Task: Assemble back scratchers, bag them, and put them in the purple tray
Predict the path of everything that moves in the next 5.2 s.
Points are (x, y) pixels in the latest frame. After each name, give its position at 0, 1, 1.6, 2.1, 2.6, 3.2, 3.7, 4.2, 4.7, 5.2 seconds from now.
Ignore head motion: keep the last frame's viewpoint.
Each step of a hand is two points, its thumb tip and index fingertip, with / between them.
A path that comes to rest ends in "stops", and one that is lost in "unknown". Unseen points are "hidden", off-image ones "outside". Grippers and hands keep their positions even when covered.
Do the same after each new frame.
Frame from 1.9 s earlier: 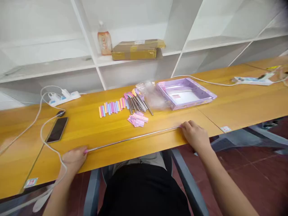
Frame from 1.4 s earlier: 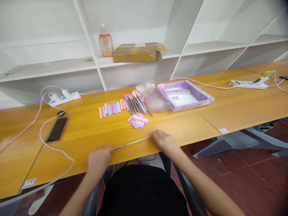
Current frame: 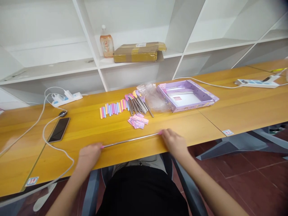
pink telescopic back scratcher: (131, 140) (136, 137) (127, 144) (124, 127) (111, 111) (112, 112) (120, 113) (124, 111) (128, 113) (124, 118)
clear plastic bag: hidden hidden hidden hidden (152, 95) (155, 82) (122, 120) (125, 123) (99, 112) (97, 112)
left hand: (99, 146)/(99, 149) (92, 147)/(92, 150) (117, 148)/(117, 151) (118, 130)/(117, 134) (113, 116)/(113, 117) (114, 118)/(116, 121) (123, 124)/(124, 122) (126, 128)/(126, 130) (99, 111)/(101, 114) (103, 112)/(104, 114)
right hand: (166, 134)/(166, 135) (177, 126)/(178, 129) (136, 140)/(138, 145) (133, 122)/(136, 121) (154, 101)/(159, 97) (161, 93)/(160, 93) (124, 117)/(127, 117) (122, 119)/(124, 121) (130, 117)/(129, 119) (129, 121)/(130, 125)

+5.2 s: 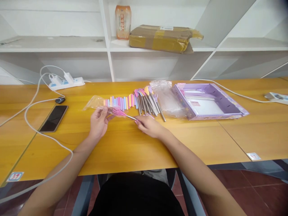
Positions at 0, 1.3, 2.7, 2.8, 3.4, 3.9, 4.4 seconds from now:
pink telescopic back scratcher: (131, 118) (116, 114) (114, 113) (116, 112) (117, 112) (121, 113) (122, 135)
clear plastic bag: (100, 106) (109, 108) (109, 108) (111, 107) (112, 106) (118, 106) (122, 135)
left hand: (108, 108)/(108, 109) (124, 121)/(122, 120) (127, 122)/(125, 121) (129, 124)/(127, 124) (131, 131)/(128, 124) (130, 135)/(129, 127) (111, 112)/(111, 113)
right hand: (137, 123)/(137, 126) (132, 135)/(131, 125) (133, 128)/(132, 128) (132, 128)/(131, 128) (129, 127)/(131, 120) (129, 133)/(131, 131) (134, 158)/(134, 154)

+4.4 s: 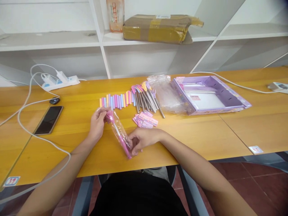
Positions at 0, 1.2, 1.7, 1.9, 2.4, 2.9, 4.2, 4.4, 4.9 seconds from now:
pink telescopic back scratcher: (119, 134) (130, 169) (130, 169) (131, 169) (131, 171) (131, 170) (131, 168) stops
clear plastic bag: (119, 134) (131, 167) (132, 167) (133, 167) (133, 170) (134, 168) (134, 168) stops
pink label card: hidden (132, 128) (129, 121) (129, 124) (130, 130) (130, 129) (131, 128) (131, 128) (130, 125)
left hand: (107, 111)/(107, 112) (128, 125)/(128, 129) (132, 133)/(133, 129) (133, 134)/(132, 129) (132, 135)/(132, 131) (132, 134)/(129, 121) (131, 136)/(129, 115) (132, 136)/(130, 119) (130, 129)/(128, 129)
right hand: (131, 158)/(132, 153) (133, 129)/(138, 125) (130, 121)/(136, 119) (129, 124)/(134, 122) (131, 123)/(130, 127) (136, 116)/(133, 126) (139, 111)/(134, 117) (132, 122)/(132, 119) (131, 128)/(135, 129)

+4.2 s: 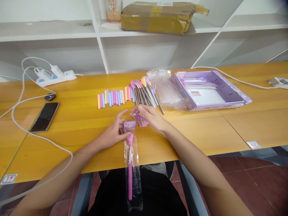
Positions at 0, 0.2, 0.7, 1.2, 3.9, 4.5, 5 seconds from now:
pink telescopic back scratcher: (130, 164) (130, 163) (130, 162) (132, 139) (188, 89) stops
clear plastic bag: (133, 164) (133, 163) (132, 163) (130, 136) (188, 88) stops
pink label card: (130, 125) (130, 125) (128, 122) (112, 108) (180, 72) stops
left hand: (130, 133)/(128, 112) (131, 133)/(128, 115) (128, 126)/(127, 126) (119, 115)/(115, 108) unknown
right hand: (138, 107)/(133, 114) (131, 118)/(131, 116) (130, 124)/(134, 125) (126, 128)/(128, 124) (166, 87)/(164, 89) (166, 87)/(164, 89) (150, 96)/(150, 97)

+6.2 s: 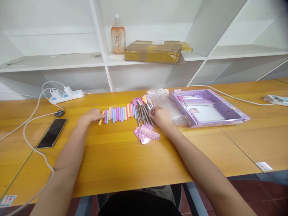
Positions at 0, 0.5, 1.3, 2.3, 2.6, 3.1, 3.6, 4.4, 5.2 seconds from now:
yellow handle sleeve: (102, 118) (100, 118) (129, 116) (128, 117) (125, 113) (117, 102) (117, 104) (118, 104) (116, 113)
telescopic metal rod with yellow claw: (149, 107) (148, 106) (160, 103) (152, 109) (151, 105) (146, 89) (150, 88) (145, 92) (142, 112)
left hand: (106, 117)/(99, 119) (105, 117)/(98, 119) (130, 122)/(129, 118) (130, 119)/(129, 120) (127, 113)/(127, 117) (117, 104)/(120, 103) (118, 105)/(121, 104) (120, 105)/(123, 105) (118, 114)/(113, 120)
right hand: (151, 111)/(154, 112) (149, 110)/(152, 111) (159, 100)/(161, 107) (157, 104)/(157, 107) (156, 98)/(156, 102) (153, 81)/(149, 87) (157, 80)/(151, 87) (145, 89)/(137, 94) (162, 79)/(146, 97)

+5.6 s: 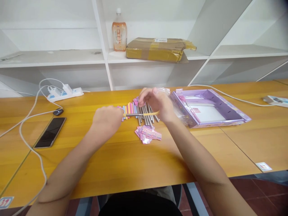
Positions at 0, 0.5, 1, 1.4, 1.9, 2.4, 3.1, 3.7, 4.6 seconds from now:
yellow handle sleeve: (119, 115) (121, 117) (118, 118) (116, 112) (112, 107) (67, 90) (69, 93) (99, 100) (112, 109)
telescopic metal rod with yellow claw: (142, 114) (141, 116) (136, 114) (132, 107) (129, 104) (138, 81) (140, 84) (136, 92) (131, 107)
left hand: (117, 115)/(115, 120) (119, 117)/(120, 120) (127, 122)/(122, 122) (125, 113)/(121, 118) (113, 109)/(110, 113) (66, 91)/(70, 97) (70, 92)/(70, 99) (98, 102)/(99, 105) (111, 112)/(110, 116)
right hand: (156, 86)/(141, 103) (158, 85)/(140, 103) (158, 84)/(140, 91) (140, 106)/(134, 105) (138, 99)/(138, 104) (196, 72)/(196, 78) (198, 79)/(200, 79) (165, 86)/(162, 90) (138, 102)/(138, 108)

